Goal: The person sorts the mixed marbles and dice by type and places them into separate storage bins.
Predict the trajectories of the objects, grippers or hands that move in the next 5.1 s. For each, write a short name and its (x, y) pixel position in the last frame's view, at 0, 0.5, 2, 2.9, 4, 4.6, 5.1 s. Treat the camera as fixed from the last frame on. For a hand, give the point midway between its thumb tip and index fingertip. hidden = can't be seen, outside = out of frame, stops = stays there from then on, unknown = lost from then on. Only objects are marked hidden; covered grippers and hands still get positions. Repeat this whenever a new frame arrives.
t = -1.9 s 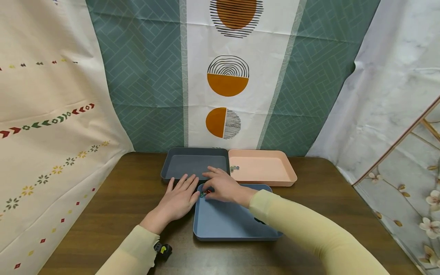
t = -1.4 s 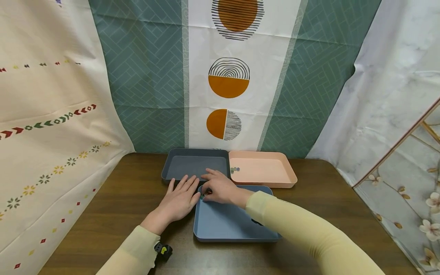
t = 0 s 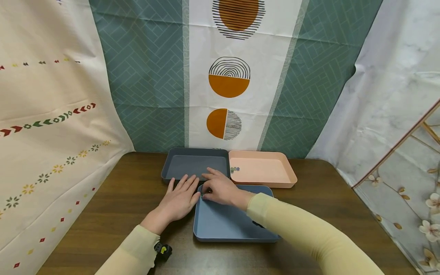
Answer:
green glass marble: (203, 195) (210, 189) (242, 171) (237, 169) (236, 170) (233, 173) (233, 173)
right hand: (201, 196) (209, 191) (242, 173) (239, 172) (239, 171) (245, 169) (248, 171)

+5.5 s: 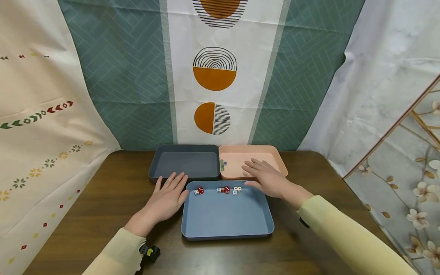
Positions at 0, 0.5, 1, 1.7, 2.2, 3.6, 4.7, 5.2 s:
right hand: (242, 176) (245, 183) (246, 187) (246, 187) (246, 187) (250, 188) stops

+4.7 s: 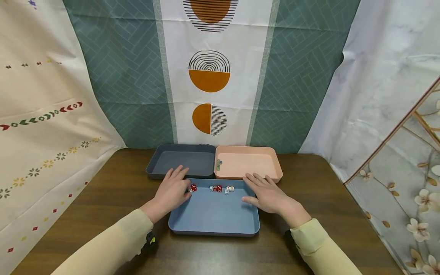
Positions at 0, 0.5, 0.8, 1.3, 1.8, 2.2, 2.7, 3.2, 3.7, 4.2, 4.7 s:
small white die: (190, 189) (188, 187) (187, 179) (190, 169) (195, 163) (198, 158) (202, 157) (206, 159) (208, 159) (208, 164) (208, 164)
left hand: (186, 194) (184, 190) (182, 184) (185, 173) (192, 166) (195, 162) (198, 160) (203, 160) (205, 161) (202, 162) (195, 168)

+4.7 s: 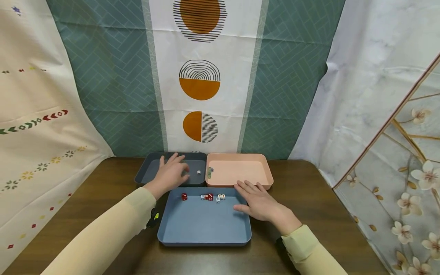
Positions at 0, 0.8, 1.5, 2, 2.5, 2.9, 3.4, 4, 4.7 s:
left hand: (186, 175) (184, 189) (181, 198) (180, 200) stops

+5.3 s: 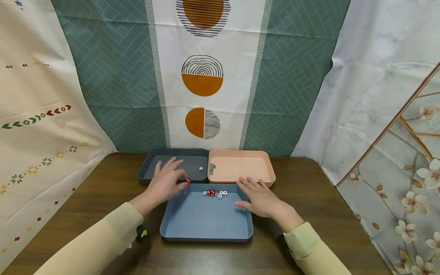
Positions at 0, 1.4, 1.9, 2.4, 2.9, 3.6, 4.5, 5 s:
red die: (188, 181) (192, 160) (194, 161) (194, 161) (192, 170) stops
left hand: (184, 184) (189, 164) (190, 163) (191, 164) (189, 165) (191, 171) (195, 185) (198, 192)

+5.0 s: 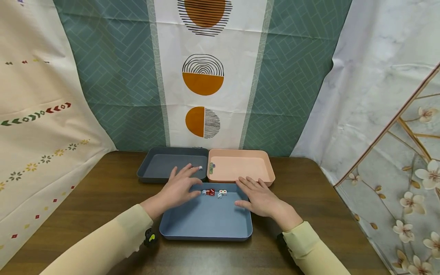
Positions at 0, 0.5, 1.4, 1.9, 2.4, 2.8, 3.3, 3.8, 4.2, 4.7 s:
white die: (204, 192) (204, 192) (204, 193) (204, 194) (201, 191) (197, 187) (192, 180) (188, 168) (186, 162) (183, 155)
left hand: (198, 191) (201, 195) (201, 197) (201, 198) (197, 195) (193, 191) (188, 183) (184, 172) (182, 164) (180, 158)

